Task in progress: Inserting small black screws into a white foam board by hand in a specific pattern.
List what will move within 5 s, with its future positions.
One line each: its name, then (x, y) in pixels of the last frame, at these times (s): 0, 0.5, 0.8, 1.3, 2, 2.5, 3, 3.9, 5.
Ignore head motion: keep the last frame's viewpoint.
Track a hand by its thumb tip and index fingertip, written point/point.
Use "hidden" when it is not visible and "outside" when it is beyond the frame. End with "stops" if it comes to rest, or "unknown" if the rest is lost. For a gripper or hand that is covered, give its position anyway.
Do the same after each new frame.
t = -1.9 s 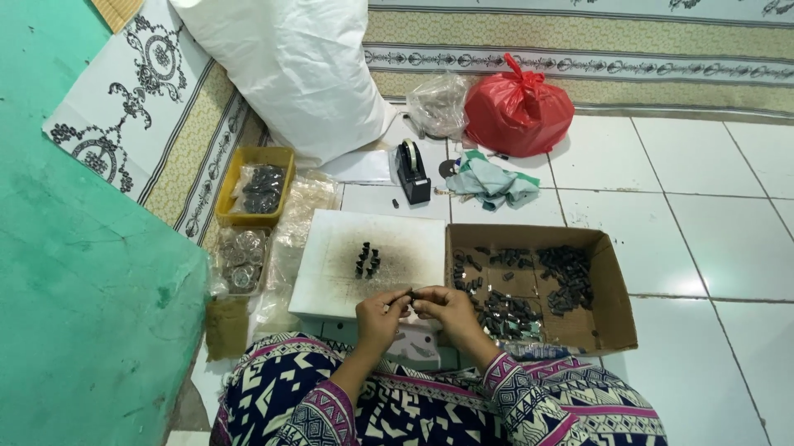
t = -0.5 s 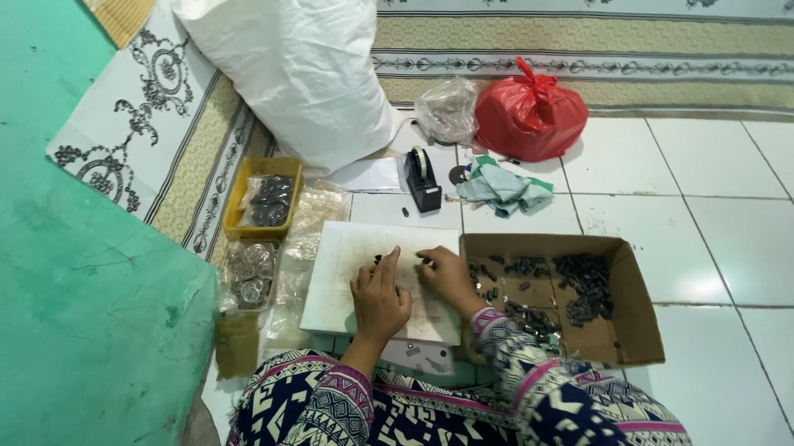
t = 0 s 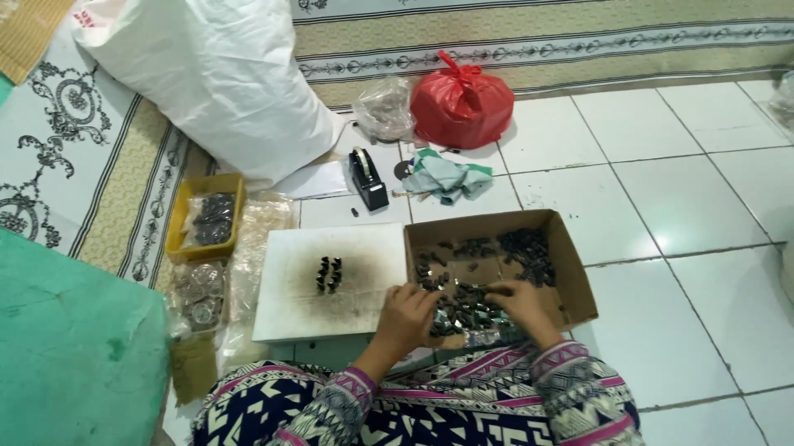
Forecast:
small black plastic piece: hidden hidden hidden (457, 286) (393, 333) (395, 326) (398, 336) (344, 296) (348, 288)
left hand: (430, 305)/(443, 291) (455, 295)/(456, 291) (454, 297)/(456, 293) (458, 287)/(457, 286) (392, 346)/(391, 338) (396, 335)/(393, 328) (396, 342)/(397, 337) (342, 304)/(335, 295) (387, 314)/(386, 305)
right hand: (487, 298)/(488, 288) (478, 298)/(480, 299) (477, 297)/(477, 299) (473, 290)/(473, 285) (401, 330)/(396, 329) (403, 329)/(402, 323) (405, 335)/(403, 334) (349, 295)/(351, 290) (438, 285)/(437, 272)

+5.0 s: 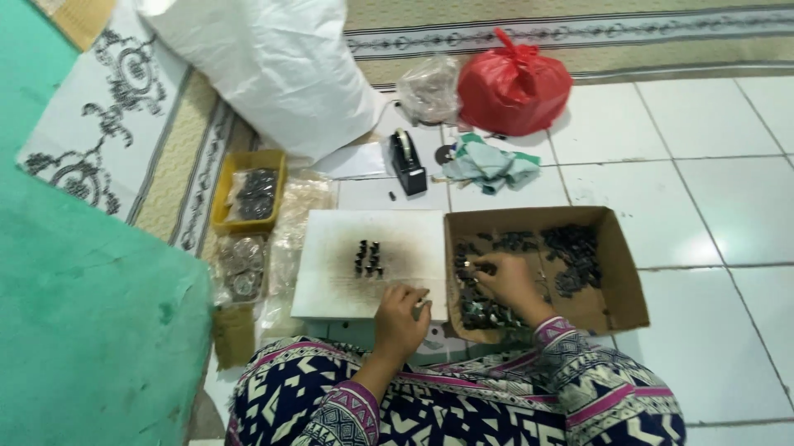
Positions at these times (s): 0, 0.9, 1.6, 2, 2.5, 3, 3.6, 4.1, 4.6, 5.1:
small black plastic piece: hidden hidden (495, 284) (438, 311) (435, 313) (438, 309) (435, 311) (432, 313) (416, 286) (397, 266)
left hand: (426, 302)/(426, 294) (515, 301)/(519, 287) (497, 297)/(501, 282) (442, 321)/(439, 316) (440, 321)/(436, 316) (436, 317)/(434, 310) (431, 317)/(429, 310) (428, 318)/(428, 312) (409, 290)/(411, 285) (385, 282)/(382, 254)
right hand: (479, 277)/(478, 263) (540, 289)/(541, 292) (503, 294)/(500, 285) (445, 313)/(448, 306) (442, 316)/(445, 313) (445, 312)/(446, 309) (444, 316)/(443, 312) (439, 321)/(438, 319) (422, 295)/(425, 283) (403, 269)/(404, 260)

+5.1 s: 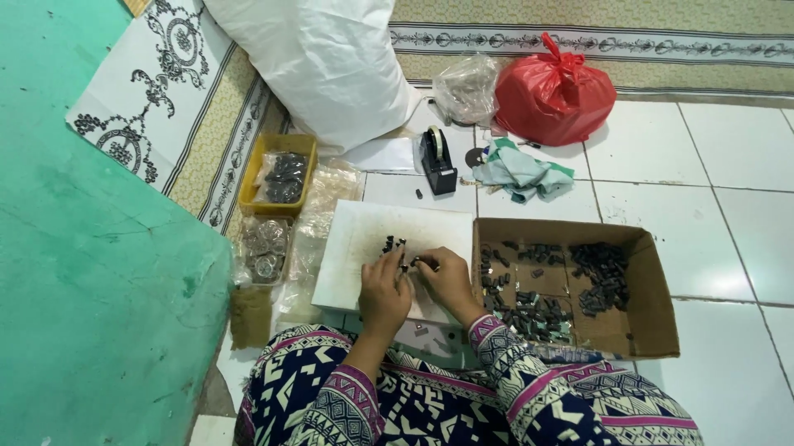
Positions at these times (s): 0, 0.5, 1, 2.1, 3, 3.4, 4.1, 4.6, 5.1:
left hand: (402, 277)/(402, 249) (399, 283)/(399, 242) (445, 299)/(461, 280) (499, 320)/(499, 308) (507, 316)/(506, 305) (506, 308)/(503, 298) (513, 302)/(503, 288) (516, 307)/(508, 292) (519, 305)/(511, 292)
right hand: (420, 266)/(421, 258) (412, 265)/(410, 254) (523, 278)/(523, 265) (528, 314)/(532, 317) (523, 301)/(524, 303) (517, 300)/(522, 300) (521, 295)/(520, 295) stops

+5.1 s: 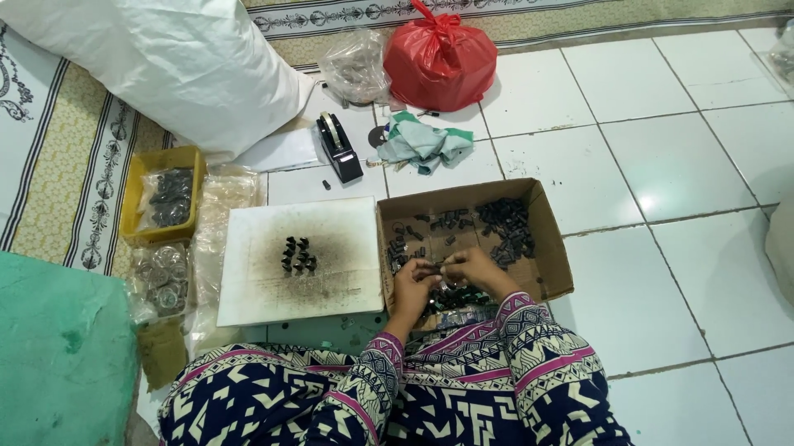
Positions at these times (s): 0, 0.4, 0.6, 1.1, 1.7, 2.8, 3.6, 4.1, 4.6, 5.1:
small black plastic piece: (437, 269) (439, 269) (440, 267) (442, 273) (354, 245) (341, 237) hidden hidden hidden hidden
left hand: (440, 277)/(432, 266) (445, 281)/(436, 267) (443, 279)/(436, 265) (444, 281)/(439, 264) (341, 262)/(339, 232) (288, 266)/(298, 232) (432, 291)/(437, 284) (428, 283)/(433, 279) (438, 281)/(439, 275) (427, 284)/(428, 276)
right hand: (444, 271)/(445, 270) (445, 273)/(446, 270) (445, 272)/(447, 265) (446, 278)/(448, 271) (356, 249)/(359, 239) (339, 243)/(330, 232) (465, 275)/(467, 275) (471, 269)/(472, 271) (444, 273)/(445, 268) (438, 277)/(436, 273)

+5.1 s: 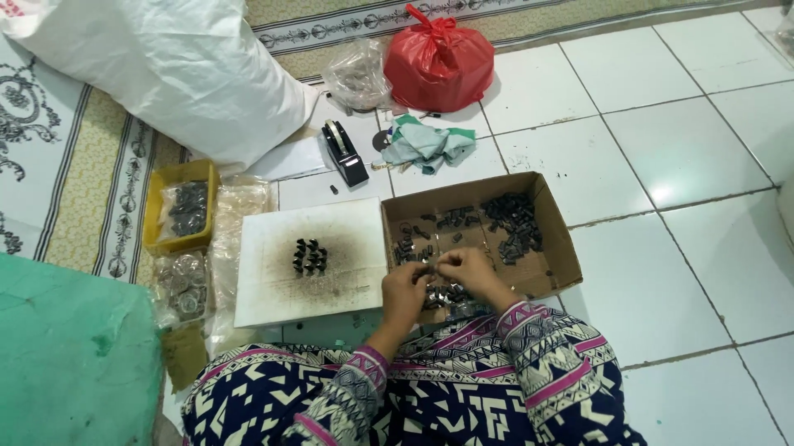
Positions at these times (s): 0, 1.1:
small black plastic piece: (429, 268) (381, 306)
left hand: (427, 278)/(428, 270) (382, 313)/(379, 304)
right hand: (439, 271)/(438, 268) (384, 304)/(384, 300)

